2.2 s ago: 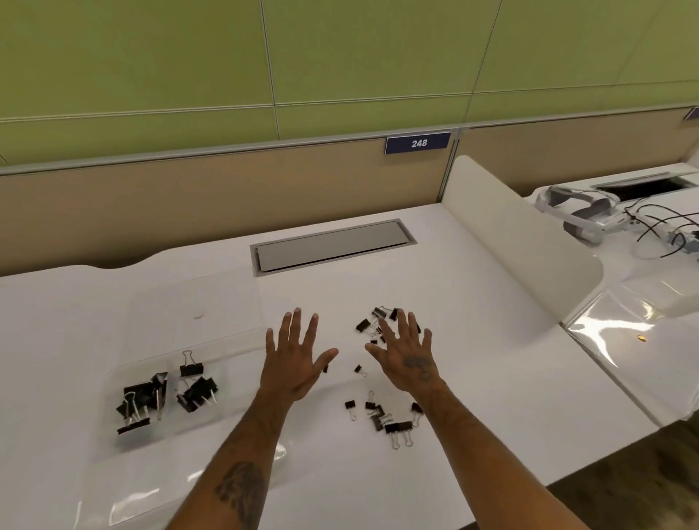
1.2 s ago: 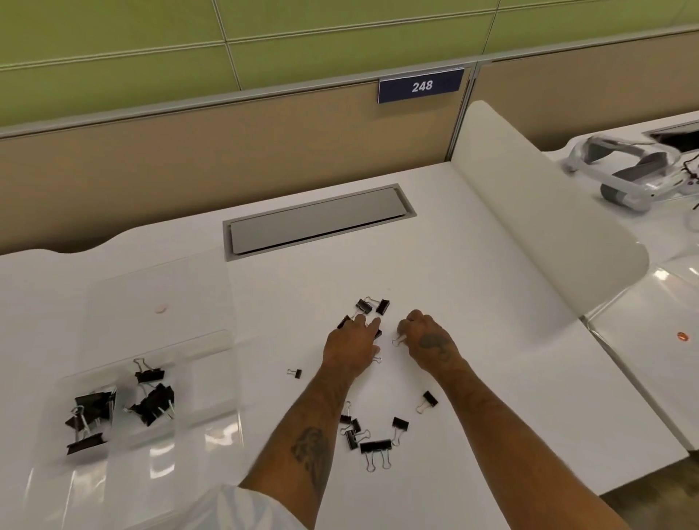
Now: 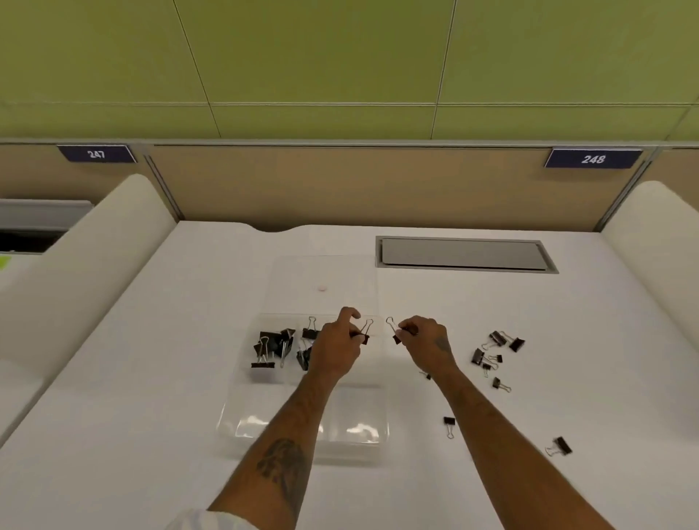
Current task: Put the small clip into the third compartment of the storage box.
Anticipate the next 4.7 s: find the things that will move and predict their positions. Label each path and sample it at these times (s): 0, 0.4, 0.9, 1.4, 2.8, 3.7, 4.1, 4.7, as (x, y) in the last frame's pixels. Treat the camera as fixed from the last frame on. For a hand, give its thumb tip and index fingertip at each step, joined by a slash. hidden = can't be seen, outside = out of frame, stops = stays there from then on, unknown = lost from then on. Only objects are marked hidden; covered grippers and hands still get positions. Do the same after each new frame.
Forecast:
black binder clip: (364, 338) (348, 351) (349, 359) (350, 368) stops
black binder clip: (396, 337) (369, 353) (368, 362) stops
black binder clip: (478, 356) (478, 356) (478, 356) hidden (427, 326) (336, 337) (343, 337) (353, 338)
black binder clip: (517, 344) (517, 344) (517, 344) (517, 344) (485, 331) (352, 361) stops
left hand: (359, 337)/(361, 322) (346, 350)/(345, 342) (374, 340)/(354, 305) (450, 339)/(434, 305) (436, 334)/(435, 326) (343, 343)/(341, 334) (373, 349)/(354, 312) (432, 342)/(413, 310)
right hand: (400, 333)/(398, 332) (369, 347)/(367, 350) (390, 340)/(408, 313) (481, 339)/(495, 318) (490, 337)/(479, 325) (384, 331)/(381, 320) (404, 340)/(411, 317) (488, 347)/(488, 331)

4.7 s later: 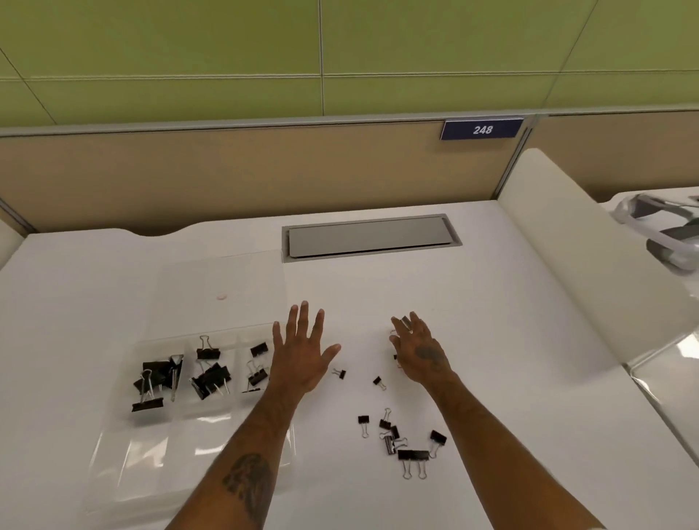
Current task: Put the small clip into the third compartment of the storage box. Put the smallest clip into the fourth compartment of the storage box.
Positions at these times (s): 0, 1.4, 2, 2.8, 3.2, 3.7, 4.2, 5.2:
black binder clip: hidden (301, 327) (247, 365) stops
small black binder clip: (438, 438) (438, 438) (438, 438) (438, 438) (438, 438) (438, 438) (441, 436) (206, 409)
small black binder clip: (466, 420) (466, 420) (466, 420) hidden hidden (463, 417) (470, 416) (305, 373)
left hand: (336, 343)/(317, 309) (235, 368)/(214, 342) (214, 383)/(201, 352) (332, 397)/(316, 346) (406, 427)/(389, 379) (448, 451)/(429, 418) (447, 443)/(435, 429) (198, 425)/(204, 409)
right hand: (396, 336)/(397, 318) (299, 337)/(292, 316) (263, 359)/(260, 325) (403, 393)/(420, 374) (469, 427)/(468, 395) (476, 432)/(464, 398) (479, 430)/(477, 419) (300, 390)/(295, 389)

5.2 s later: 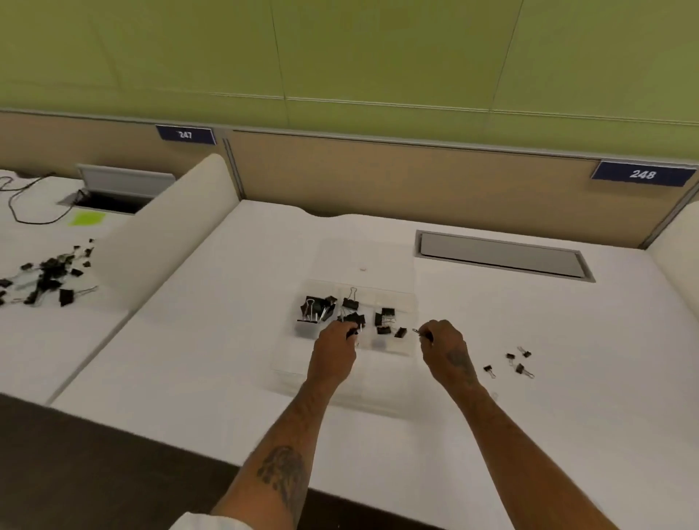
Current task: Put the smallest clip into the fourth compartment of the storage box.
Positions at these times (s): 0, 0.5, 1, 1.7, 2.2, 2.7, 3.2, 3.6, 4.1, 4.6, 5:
small black binder clip: (352, 332) (283, 342) (291, 354) stops
small black binder clip: (426, 334) (320, 341) (317, 341) stops
small black binder clip: (502, 432) (502, 432) (502, 432) (502, 432) (502, 432) (504, 432) (509, 432) (475, 398) (359, 334) (293, 344) (294, 362)
small black binder clip: (515, 437) (515, 437) (515, 437) (515, 437) (515, 437) (526, 441) (531, 445) (534, 432) (413, 336) (327, 329) (309, 335)
left hand: (352, 335)/(356, 328) (280, 343)/(283, 339) (282, 339)/(270, 311) (370, 353)/(362, 319) (485, 421)/(470, 387) (513, 450)/(504, 421) (508, 434)/(510, 431) (478, 401)/(476, 396) (361, 333)/(366, 335) (289, 343)/(294, 340) (275, 336)/(283, 331)
right hand: (427, 338)/(422, 337) (305, 343)/(307, 337) (297, 336)/(309, 312) (395, 366)/(414, 357) (518, 443)/(522, 420) (536, 449)/(534, 445) (546, 450)/(532, 442) (543, 440)/(537, 432) (407, 339)/(404, 336) (316, 330)/(314, 331) (304, 333)/(303, 335)

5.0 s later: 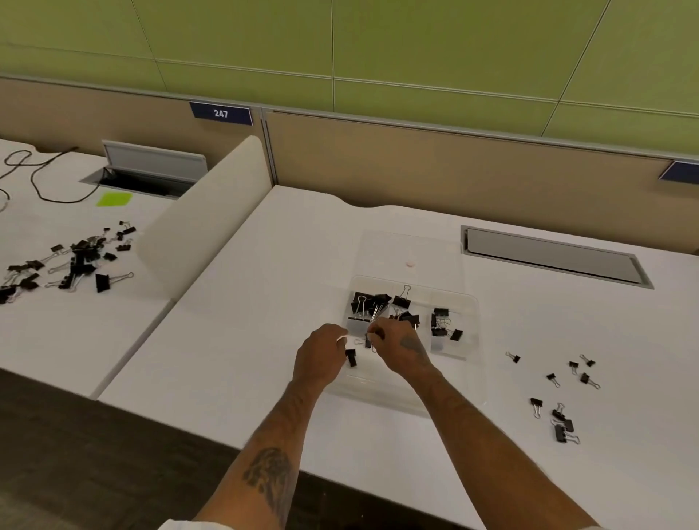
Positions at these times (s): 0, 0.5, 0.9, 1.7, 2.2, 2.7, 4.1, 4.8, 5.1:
small black binder clip: (371, 337) hidden hidden (358, 345) stops
small black binder clip: (535, 402) (535, 402) (535, 402) (535, 402) (535, 402) (536, 403) (426, 340) (456, 369) (459, 380)
small black binder clip: (560, 434) (560, 434) (560, 434) (560, 434) (560, 434) (582, 442) (467, 344) (524, 373) (519, 369)
left hand: (341, 337)/(346, 331) (357, 338)/(341, 309) (401, 348)/(383, 313) (538, 385)/(509, 340) (547, 411)/(537, 373) (549, 415)/(539, 386) (437, 348)/(435, 325) (460, 374)/(465, 376) (459, 373)/(464, 363)
right hand: (372, 335)/(369, 337) (372, 336)/(382, 313) (422, 351)/(434, 328) (559, 402)/(564, 393) (567, 446)/(562, 422) (594, 445)/(582, 427) (473, 351)/(469, 346) (527, 377)/(527, 367) (521, 374)/(521, 365)

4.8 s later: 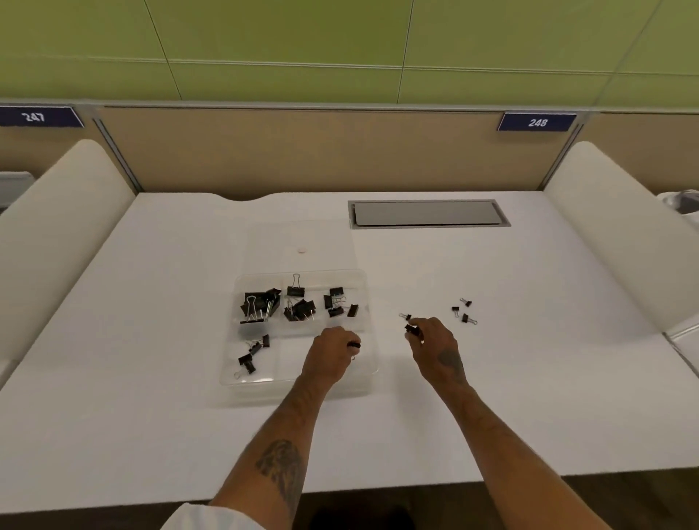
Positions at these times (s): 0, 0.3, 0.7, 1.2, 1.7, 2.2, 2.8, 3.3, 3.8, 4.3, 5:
small black binder clip: (413, 330) (408, 328) (320, 333) (288, 361) stops
small black binder clip: (465, 318) (465, 318) (465, 318) (465, 318) (465, 318) (465, 318) (471, 328) (476, 338) (492, 340) (418, 310) (342, 328)
small black binder clip: (447, 358) (447, 358) (447, 358) (447, 358) (447, 358) (447, 358) (447, 358) (447, 358) (410, 335) (369, 309) (286, 340)
left hand: (354, 349)/(359, 349) (352, 349)/(357, 337) (276, 346)/(258, 318) (254, 353)/(233, 323) (361, 340)/(346, 301) (428, 338)/(411, 305) (420, 352)/(418, 331) (447, 360)/(451, 343) (441, 346)/(448, 346) (364, 315)/(368, 310) (286, 344)/(291, 337)
right hand: (410, 334)/(410, 325) (405, 333)/(405, 324) (311, 339)/(310, 328) (290, 348)/(288, 316) (406, 345)/(416, 327) (485, 343)/(486, 327) (475, 330)/(467, 327) (477, 340)/(471, 339) (491, 344)/(486, 342) (418, 313)/(412, 310) (338, 337)/(334, 332)

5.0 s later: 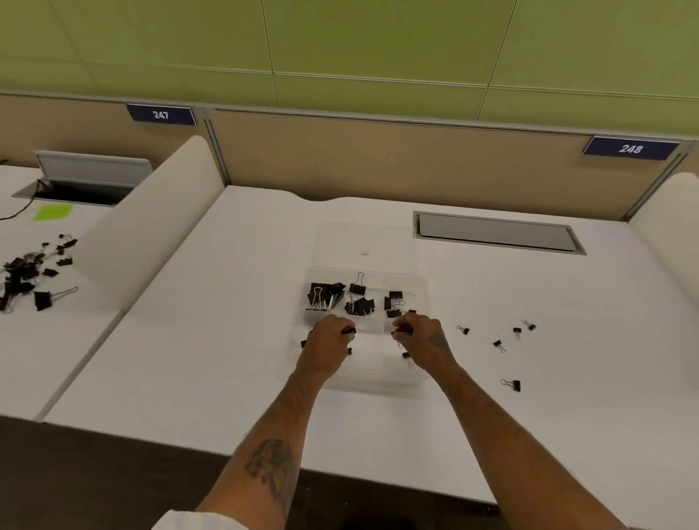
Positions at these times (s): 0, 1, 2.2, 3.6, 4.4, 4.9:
small black binder clip: (402, 328) (423, 345) hidden hidden hidden hidden
small black binder clip: (348, 330) (392, 343) hidden hidden hidden hidden
small black binder clip: (516, 386) (516, 386) (516, 386) (512, 381) (410, 353) (408, 352)
left hand: (349, 333)/(353, 328) (398, 347)/(398, 342) (415, 352)/(402, 314) (467, 374)/(449, 337) (386, 358)/(366, 327) (322, 341)/(310, 322)
right hand: (399, 335)/(395, 330) (425, 351)/(414, 338) (456, 354)/(463, 337) (516, 388)/(516, 389) (418, 345)/(412, 341) (359, 336)/(358, 326)

